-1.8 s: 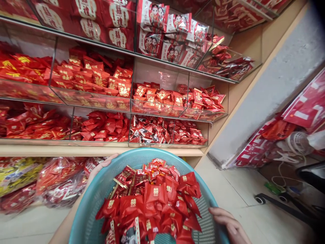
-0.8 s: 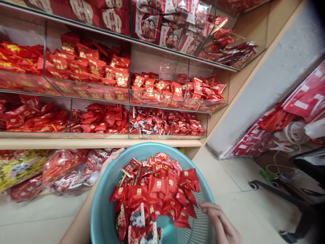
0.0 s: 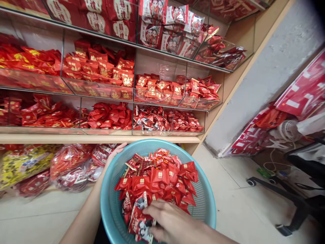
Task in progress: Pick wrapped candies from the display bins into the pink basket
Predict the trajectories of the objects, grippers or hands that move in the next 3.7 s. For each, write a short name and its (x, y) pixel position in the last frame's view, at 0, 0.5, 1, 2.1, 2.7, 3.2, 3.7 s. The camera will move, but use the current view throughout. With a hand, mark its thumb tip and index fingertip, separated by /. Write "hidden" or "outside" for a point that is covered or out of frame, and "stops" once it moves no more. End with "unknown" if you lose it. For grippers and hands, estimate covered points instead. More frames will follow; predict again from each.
teal plastic basket of wrapped candies: (158, 198) (157, 197) (158, 196) (158, 196) (157, 196) (156, 194) (153, 191)
right hand: (151, 234)/(143, 216) (125, 199)/(126, 189) (144, 195)/(142, 187) (139, 210)/(140, 201) (139, 199)/(141, 201) (139, 216)/(140, 213) (213, 187)/(214, 177)

